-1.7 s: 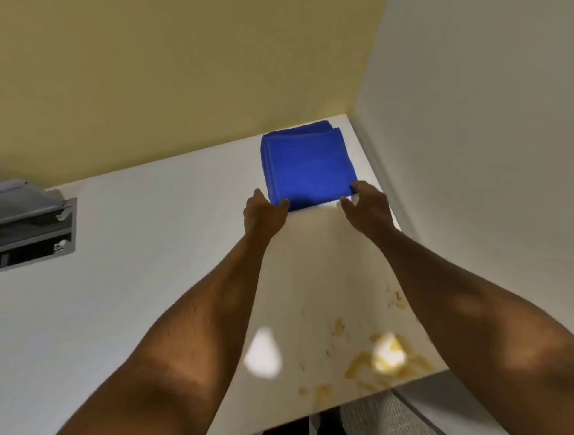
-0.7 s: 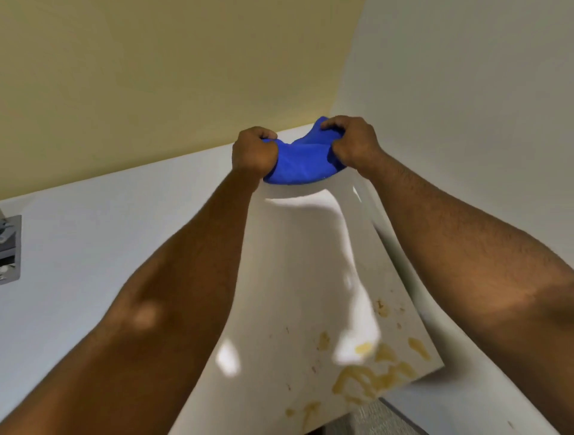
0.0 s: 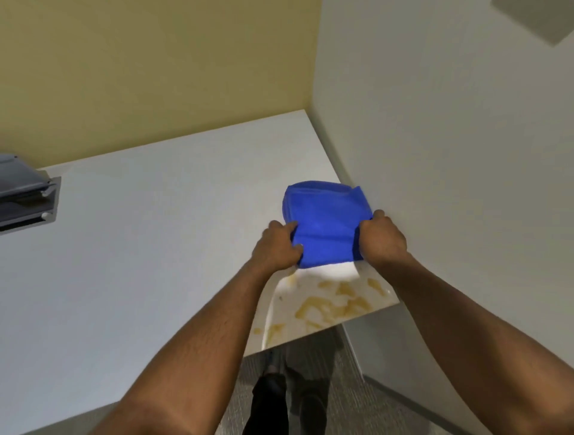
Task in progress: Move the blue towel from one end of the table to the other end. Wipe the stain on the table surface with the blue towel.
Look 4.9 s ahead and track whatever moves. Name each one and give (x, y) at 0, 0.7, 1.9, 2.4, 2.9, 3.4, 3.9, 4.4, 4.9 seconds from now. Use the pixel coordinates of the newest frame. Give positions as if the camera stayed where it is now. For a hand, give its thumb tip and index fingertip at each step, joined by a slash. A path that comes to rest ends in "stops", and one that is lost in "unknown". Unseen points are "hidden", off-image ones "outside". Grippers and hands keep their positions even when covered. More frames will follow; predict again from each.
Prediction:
blue towel: (326, 223) (329, 219) (266, 250) (239, 271) (225, 284) (225, 308) (339, 243) (354, 256) (364, 293)
left hand: (297, 246)/(287, 224) (170, 306)/(150, 289) (167, 307)/(146, 293) (165, 307)/(145, 289) (142, 337)/(125, 315) (140, 339)/(123, 316) (142, 338)/(126, 317) (187, 324)/(159, 304) (188, 325)/(159, 304)
right hand: (367, 234)/(372, 225) (302, 226)/(330, 203) (260, 261)/(260, 239) (239, 287)/(239, 262) (219, 294)/(223, 268) (231, 319)/(228, 292) (334, 251)/(335, 231) (350, 259)/(356, 239) (362, 294)/(371, 272)

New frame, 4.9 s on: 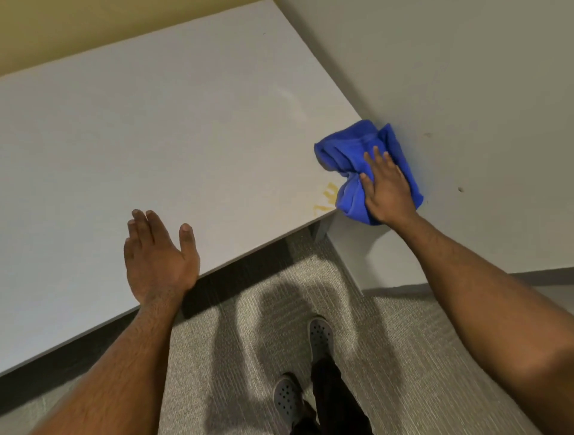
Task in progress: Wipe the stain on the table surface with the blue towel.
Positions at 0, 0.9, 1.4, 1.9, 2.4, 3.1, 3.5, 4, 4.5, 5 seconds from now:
blue towel: (370, 169) (327, 188) (223, 217) (220, 242) (232, 244) (258, 232) (257, 228) (300, 209) (325, 192) (372, 171)
left hand: (184, 228)/(145, 214) (178, 229)/(144, 215) (127, 246)/(106, 230) (130, 246)/(119, 242) (142, 241)/(124, 224) (154, 242)/(145, 213) (161, 247)/(159, 218) (176, 236)/(161, 206) (211, 213)/(195, 186) (211, 215)/(196, 187)
right hand: (366, 172)/(372, 151) (318, 197)/(320, 174) (209, 231)/(203, 207) (210, 274)/(201, 244) (210, 262)/(238, 236) (256, 237)/(293, 236) (252, 230)/(287, 223) (294, 211)/(322, 204) (325, 194)/(353, 187) (372, 174)/(395, 168)

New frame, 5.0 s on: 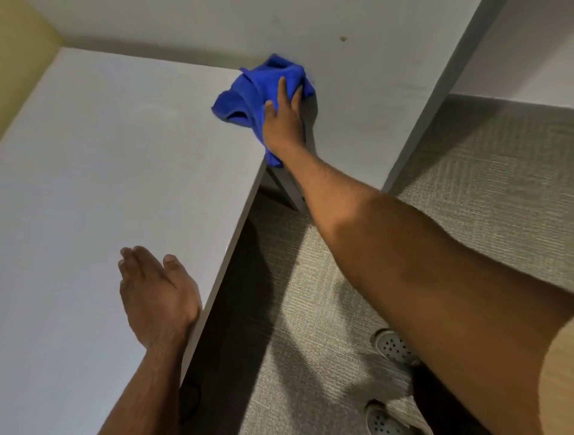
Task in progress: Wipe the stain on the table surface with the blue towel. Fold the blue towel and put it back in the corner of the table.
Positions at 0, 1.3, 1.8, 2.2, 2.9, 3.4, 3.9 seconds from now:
blue towel: (265, 100) (213, 162) (153, 153) (132, 174) (143, 186) (114, 162) (11, 70)
left hand: (164, 260)/(131, 250) (163, 260)/(132, 250) (163, 257)/(138, 257) (155, 250)/(137, 254) (137, 191)/(101, 208) (98, 180)/(74, 174) (3, 79)/outside
right hand: (266, 101)/(282, 80) (191, 167)/(183, 144) (130, 173)/(126, 150) (121, 183)/(114, 160) (160, 156)/(134, 153) (114, 124)/(109, 130) outside

